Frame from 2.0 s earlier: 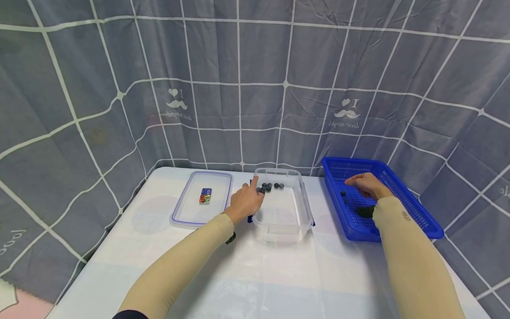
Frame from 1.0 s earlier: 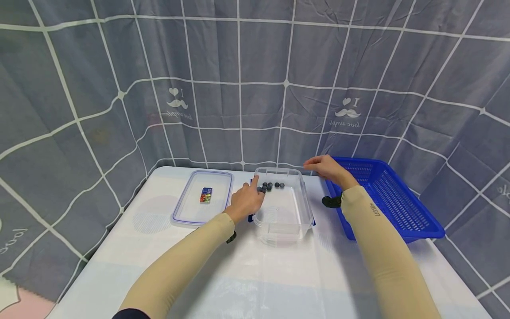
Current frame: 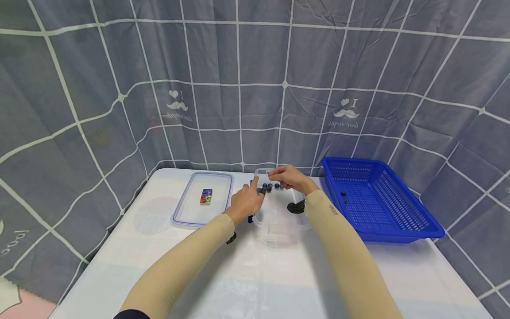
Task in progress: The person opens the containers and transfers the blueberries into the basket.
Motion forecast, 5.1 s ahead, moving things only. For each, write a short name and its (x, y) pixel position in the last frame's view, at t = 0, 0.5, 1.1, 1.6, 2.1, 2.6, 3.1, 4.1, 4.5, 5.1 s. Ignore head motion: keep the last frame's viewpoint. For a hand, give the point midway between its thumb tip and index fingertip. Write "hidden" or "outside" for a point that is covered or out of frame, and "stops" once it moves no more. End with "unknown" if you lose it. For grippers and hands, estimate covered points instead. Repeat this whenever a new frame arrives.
blueberry: (264, 191) (264, 191) hidden hidden hidden hidden (264, 192) (269, 179) (278, 171) (297, 166)
right hand: (266, 178) (262, 185) (260, 191) (261, 192) (261, 194) (261, 194) (261, 193) (267, 179) (276, 171) (296, 166)

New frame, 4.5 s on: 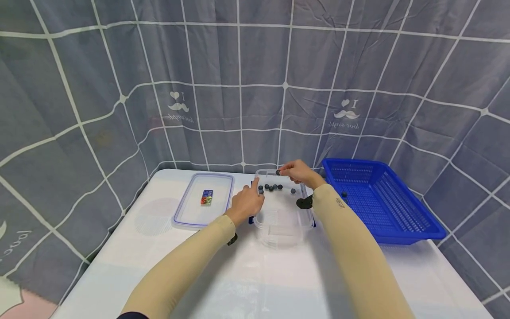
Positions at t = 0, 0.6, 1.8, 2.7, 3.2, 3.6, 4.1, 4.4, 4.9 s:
blueberry: (278, 172) (298, 167) (344, 182) (353, 201) stops
right hand: (277, 172) (297, 166) (345, 183) (355, 194) (339, 178) (321, 169) (302, 168) (289, 171) (272, 177)

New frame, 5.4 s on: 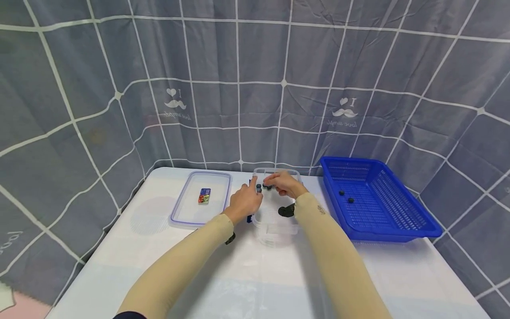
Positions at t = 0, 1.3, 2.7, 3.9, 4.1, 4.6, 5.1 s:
blueberry: (259, 190) hidden (260, 191) (265, 175) (270, 172) (288, 163) (312, 166)
right hand: (261, 183) (259, 190) (257, 192) (264, 175) (269, 172) (287, 165) (311, 166)

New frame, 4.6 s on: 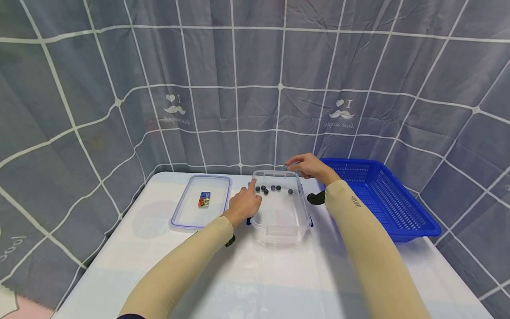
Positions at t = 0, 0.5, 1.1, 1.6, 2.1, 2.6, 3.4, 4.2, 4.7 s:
blueberry: (285, 165) (310, 167) (340, 176) (350, 191) (349, 208) stops
right hand: (285, 167) (309, 167) (339, 177) (351, 192) (349, 194) (327, 177) (290, 173) (277, 187) (278, 189)

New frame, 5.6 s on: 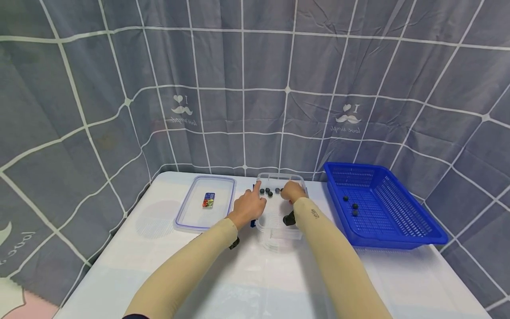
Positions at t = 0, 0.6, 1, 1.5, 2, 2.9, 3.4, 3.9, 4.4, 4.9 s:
right hand: (283, 194) (283, 193) (281, 194) (277, 194) (282, 193) (277, 198) (271, 200) (270, 196) (265, 195) (265, 195)

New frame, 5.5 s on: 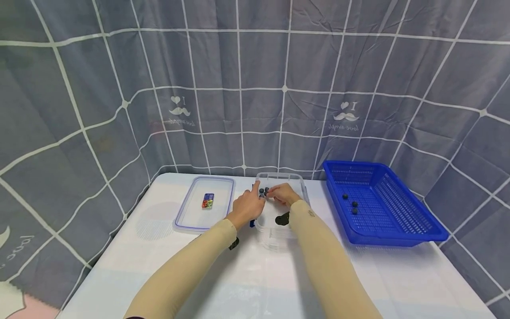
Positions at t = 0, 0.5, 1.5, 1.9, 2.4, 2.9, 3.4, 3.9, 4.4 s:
blueberry: (267, 194) (271, 182) (303, 171) (323, 172) (347, 182) (353, 195) (349, 204) (349, 204) hidden
right hand: (264, 194) (269, 183) (302, 170) (323, 173) (345, 183) (352, 197) (352, 197) (334, 177) (313, 169)

